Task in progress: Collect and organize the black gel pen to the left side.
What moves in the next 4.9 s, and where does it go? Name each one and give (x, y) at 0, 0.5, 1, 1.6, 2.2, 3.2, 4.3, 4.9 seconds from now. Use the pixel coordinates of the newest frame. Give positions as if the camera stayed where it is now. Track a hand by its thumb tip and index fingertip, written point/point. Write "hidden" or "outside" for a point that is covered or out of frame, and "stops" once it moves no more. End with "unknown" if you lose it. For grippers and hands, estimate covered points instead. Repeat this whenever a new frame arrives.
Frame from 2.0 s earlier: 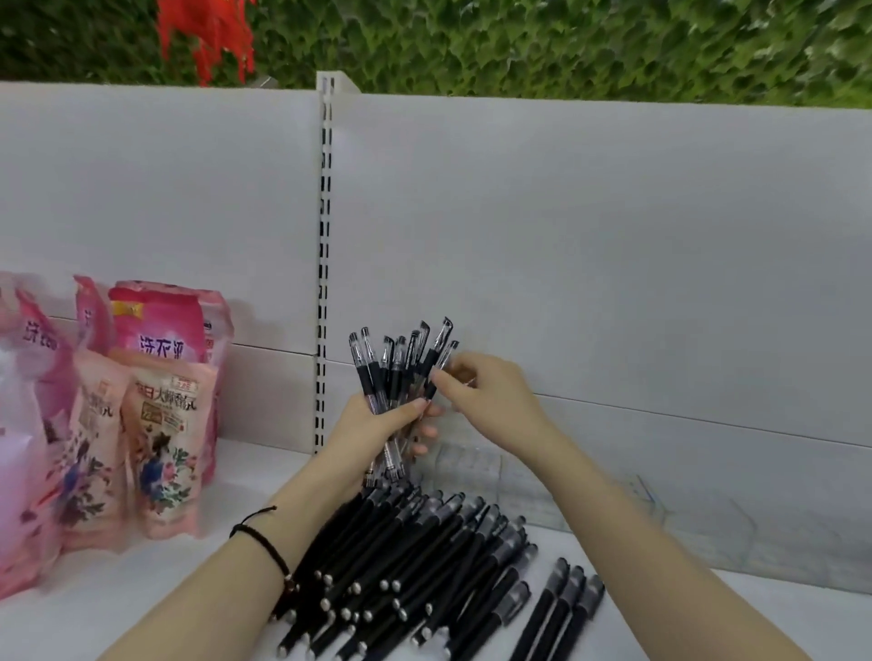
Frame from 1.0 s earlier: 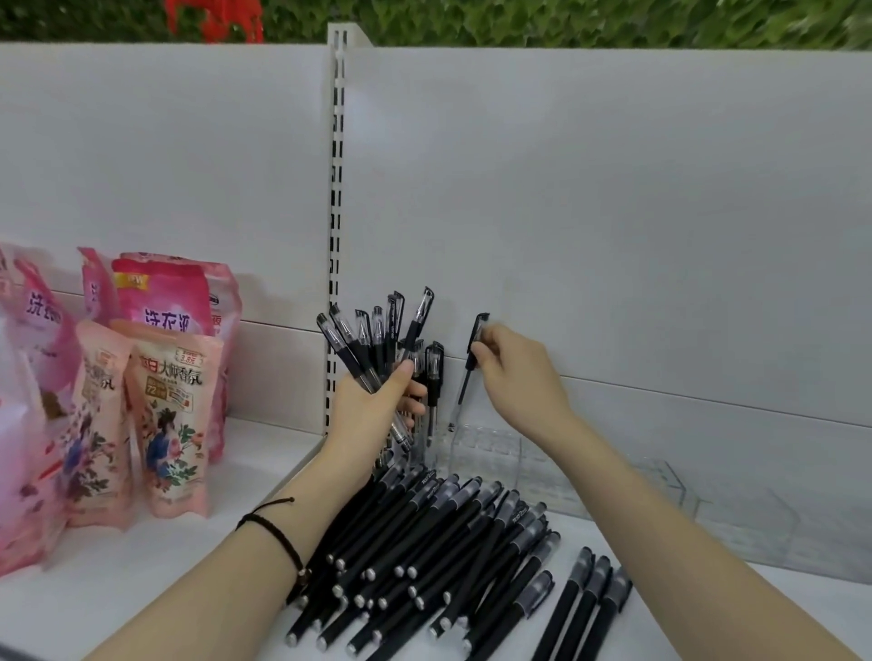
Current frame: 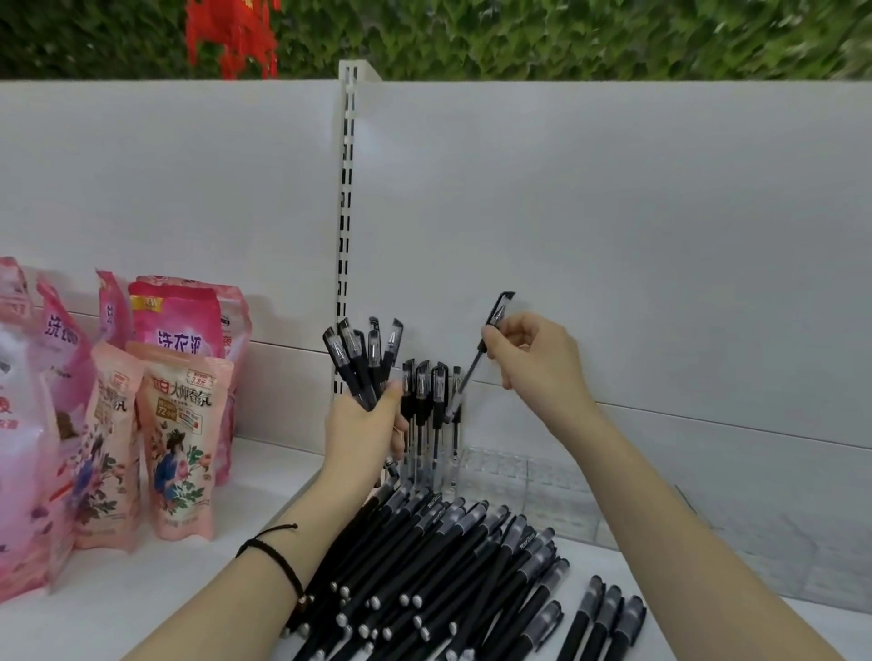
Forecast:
bunch of black gel pens: (367, 380) (360, 382) (396, 387) (387, 389) (420, 390) (410, 388) (421, 403) (394, 391)
clear gel pen with black cap: (478, 354) (472, 387) hidden hidden hidden hidden hidden hidden
clear gel pen with black cap: hidden hidden (434, 383) (468, 378) hidden hidden hidden hidden
clear gel pen with black cap: hidden hidden hidden hidden (451, 390) (491, 388) (474, 426) (474, 426)
clear gel pen with black cap: hidden hidden hidden hidden hidden hidden (444, 402) (489, 370)
left hand: (396, 378)/(404, 406) (391, 386)/(397, 402) (424, 380)/(432, 405) (411, 383)/(408, 412) (439, 401)/(443, 403) (430, 392)/(431, 404) (448, 408)/(454, 409) (414, 394)/(415, 387)
right hand: (485, 326)/(489, 338) (469, 369)/(480, 382) (448, 363)/(449, 377) (471, 340)/(472, 355) (446, 373)/(465, 398) (491, 356)/(497, 369) (454, 370)/(457, 376) (509, 314)/(507, 317)

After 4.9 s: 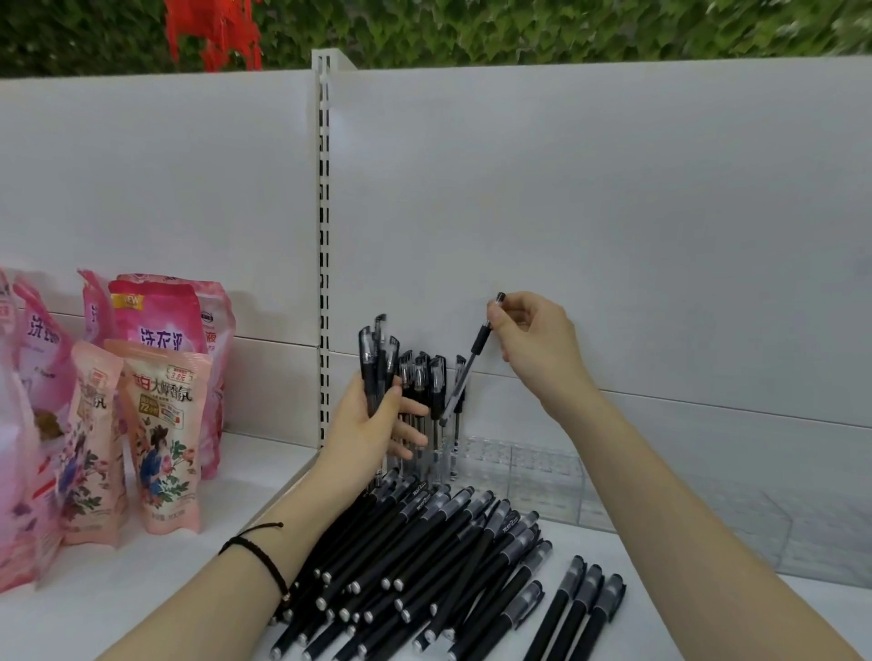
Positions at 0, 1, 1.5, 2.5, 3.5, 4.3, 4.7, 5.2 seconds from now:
bunch of black gel pens: (377, 382) (383, 383) (379, 381) (384, 381) (386, 387) (398, 387) (422, 394) hidden
clear gel pen with black cap: (471, 358) (452, 410) hidden hidden hidden hidden hidden hidden
clear gel pen with black cap: hidden hidden (448, 368) (454, 401) hidden hidden hidden hidden
clear gel pen with black cap: hidden hidden hidden hidden (497, 350) (472, 412) stops
clear gel pen with black cap: hidden hidden hidden hidden hidden hidden (434, 392) (491, 354)
left hand: (398, 384)/(398, 377) (412, 382)/(419, 391) (411, 381)/(420, 397) (397, 385)/(410, 385) (397, 379)/(410, 394) (402, 390)/(417, 395) (432, 398)/(444, 407) (415, 389)/(432, 413)
right hand: (489, 302)/(488, 305) (443, 358)/(478, 383) (483, 313)/(472, 310) (449, 355)/(445, 354) (501, 311)/(506, 320) (466, 389)/(492, 408) (442, 361)/(448, 367) (502, 312)/(504, 310)

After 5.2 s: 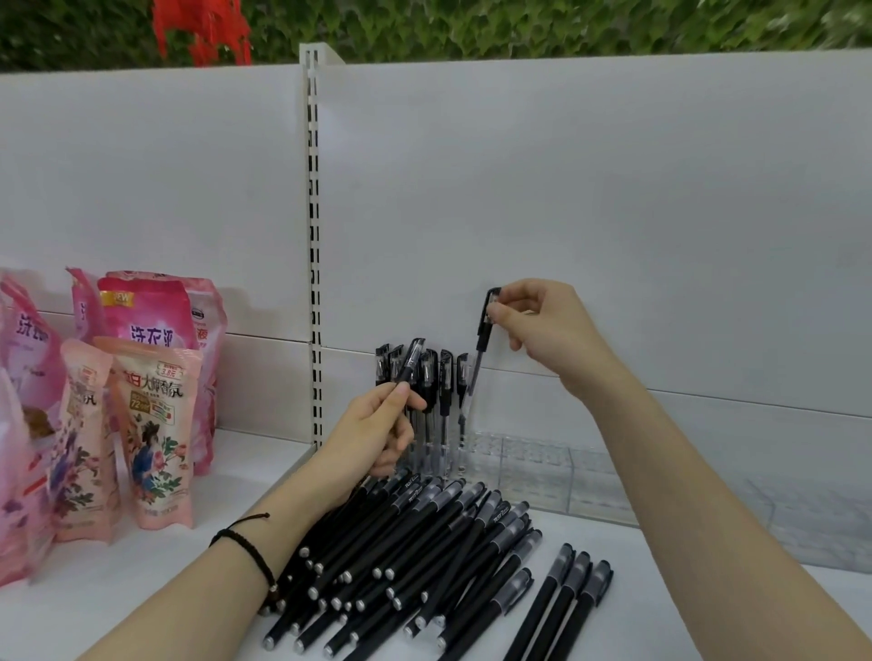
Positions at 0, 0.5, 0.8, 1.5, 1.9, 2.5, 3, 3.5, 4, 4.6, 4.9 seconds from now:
clear gel pen with black cap: (481, 348) (479, 373) (461, 405) hidden hidden hidden hidden hidden hidden hidden hidden
clear gel pen with black cap: (401, 387) (396, 397) (398, 403) (457, 372) (476, 382) (458, 411) hidden hidden hidden hidden hidden
left hand: (406, 383)/(424, 406) (398, 386)/(426, 401) (404, 386)/(426, 400) (438, 416)/(438, 436) (434, 475)/(414, 460) (436, 477)/(411, 471) (824, 642)/(725, 550) outside outside outside outside
right hand: (491, 306)/(493, 304) (485, 336)/(489, 333) (456, 372)/(485, 389) (479, 315)/(481, 324) (489, 324)/(492, 332) (513, 451)/(516, 438) (849, 588)/(815, 533) outside outside outside outside

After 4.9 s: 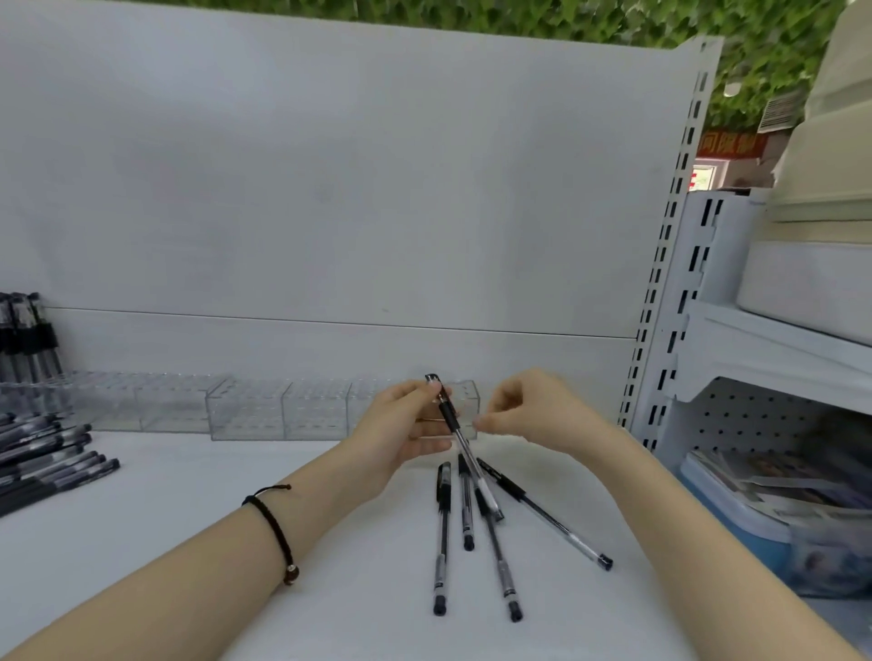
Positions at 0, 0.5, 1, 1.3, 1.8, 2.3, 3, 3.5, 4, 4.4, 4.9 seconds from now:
clear gel pen with black cap: (456, 431) (429, 456) (408, 463) (415, 449) (419, 454) (415, 454) hidden hidden hidden hidden hidden
clear gel pen with black cap: (545, 512) (457, 432) (407, 438) (405, 436) (415, 454) (408, 452) hidden hidden hidden hidden hidden
clear gel pen with black cap: (497, 548) (497, 548) (497, 548) (484, 545) (530, 502) (539, 491) (455, 433) hidden hidden hidden hidden
clear gel pen with black cap: (466, 502) (466, 502) (466, 502) (466, 502) (466, 502) (511, 484) (452, 420) hidden hidden hidden hidden
clear gel pen with black cap: (441, 538) (441, 538) (441, 538) (441, 538) (441, 538) (441, 538) (441, 538) (441, 538) (454, 437) hidden hidden
bunch of black gel pens: hidden hidden hidden hidden hidden hidden (439, 471) (406, 440) (420, 442) (431, 423) (425, 411)
left hand: (441, 383)/(454, 394) (437, 388)/(458, 397) (415, 368)/(436, 403) (424, 365)/(431, 390) (430, 391)/(442, 389) (431, 384)/(441, 396) (447, 400)/(474, 424) (431, 374)/(431, 397) (452, 397)/(467, 399) (470, 371)/(465, 377) (456, 395)/(447, 398)
right hand: (466, 422)/(490, 425) (467, 376)/(466, 384) (456, 441)/(493, 453) (456, 476)/(495, 480) (457, 443)/(502, 450) (482, 480)/(491, 462) (445, 397)/(458, 397) (448, 472)/(487, 472) (468, 366)/(464, 381) (464, 340)/(473, 341) (464, 391)/(464, 398)

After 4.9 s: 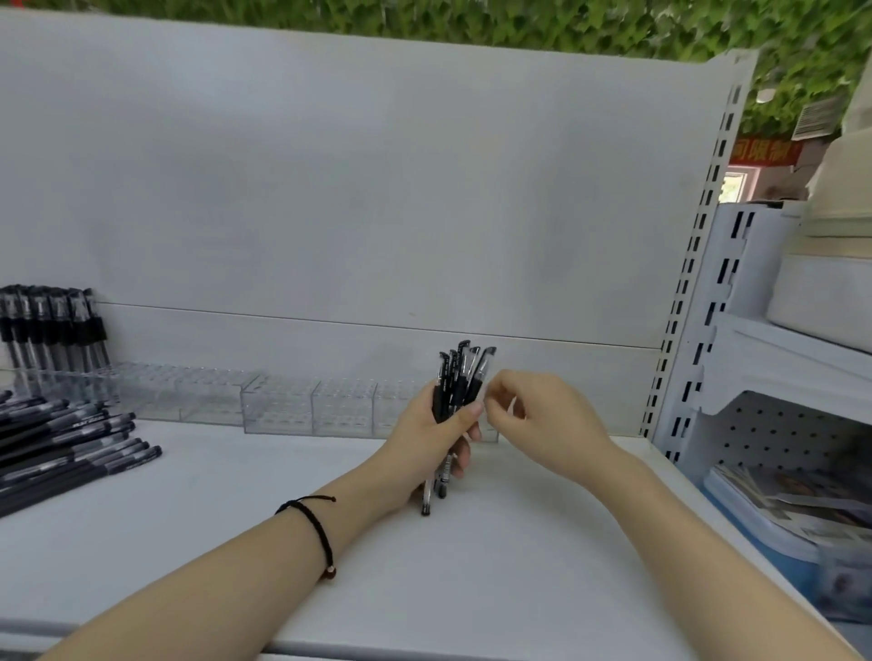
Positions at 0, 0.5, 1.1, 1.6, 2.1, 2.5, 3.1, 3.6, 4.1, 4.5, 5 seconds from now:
bunch of black gel pens: (450, 413) (248, 361) (53, 335) (38, 329) (21, 334) (20, 332) (18, 340) (12, 346) (19, 347) (27, 344) (9, 348)
clear gel pen with black cap: hidden hidden hidden (53, 304) (85, 308) (93, 332) (88, 336) (88, 336) (88, 336) hidden hidden
clear gel pen with black cap: hidden hidden hidden hidden hidden hidden hidden (83, 296) (102, 318) (96, 338) hidden
left hand: (480, 398)/(471, 402) (277, 365)/(271, 362) (72, 341)/(79, 332) (47, 312)/(72, 311) (42, 311)/(56, 314) (38, 307)/(51, 312) (43, 316)/(53, 318) (34, 313)/(61, 322) (33, 313)/(46, 326) (41, 313)/(69, 321) (34, 307)/(57, 317)
right hand: (487, 395)/(487, 402) (357, 397)/(359, 380) (114, 348)/(135, 334) (78, 275)/(71, 287) (104, 284)/(107, 291) (104, 305)/(111, 321) (91, 301)/(109, 322) (101, 255)/(88, 270) (100, 283)/(105, 297) (82, 300)/(121, 324) (24, 278)/(46, 296)

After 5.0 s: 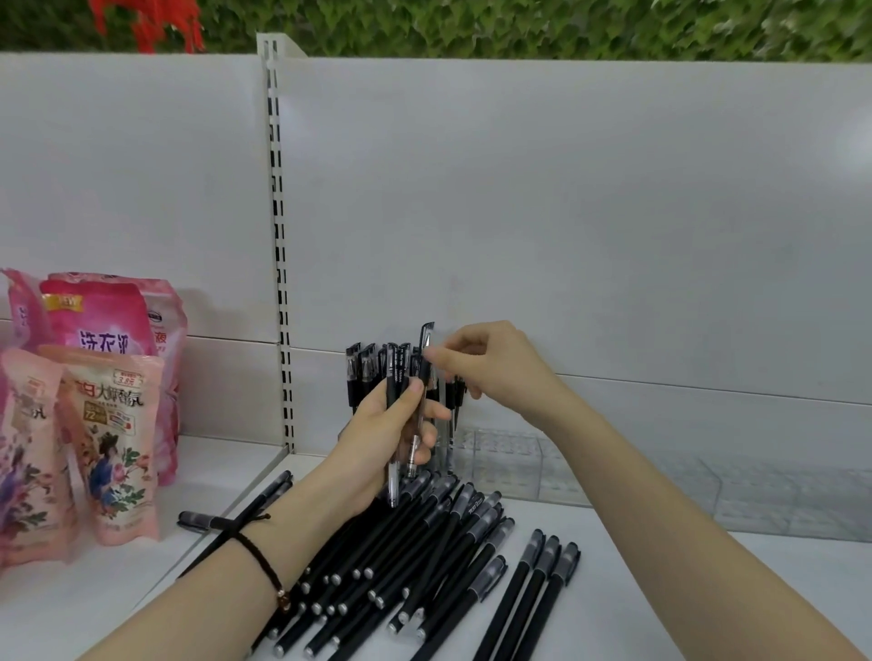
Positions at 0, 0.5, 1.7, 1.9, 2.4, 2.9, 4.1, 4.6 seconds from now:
clear gel pen with black cap: (421, 391) (476, 351) hidden hidden hidden hidden hidden hidden
clear gel pen with black cap: hidden hidden (482, 357) (486, 365) (465, 410) hidden hidden hidden
clear gel pen with black cap: hidden hidden (401, 433) (390, 427) (399, 418) (434, 393) (467, 419) (467, 419)
solid black pen with grey cap: hidden (546, 606) (546, 606) (546, 606) (546, 606) (546, 606) (546, 606) (525, 597)
left hand: (422, 374)/(431, 384) (401, 376)/(414, 401) (419, 382)/(434, 404) (406, 372)/(425, 399) (408, 383)/(424, 394) (438, 392)/(451, 417) (464, 536)/(436, 515) (547, 522)/(524, 536)
right hand: (426, 345)/(435, 363) (477, 307)/(481, 318) (506, 301)/(504, 321) (495, 308)/(501, 328) (450, 369)/(482, 388) (445, 345)/(449, 352) (546, 510)/(542, 495) (587, 542)/(582, 534)

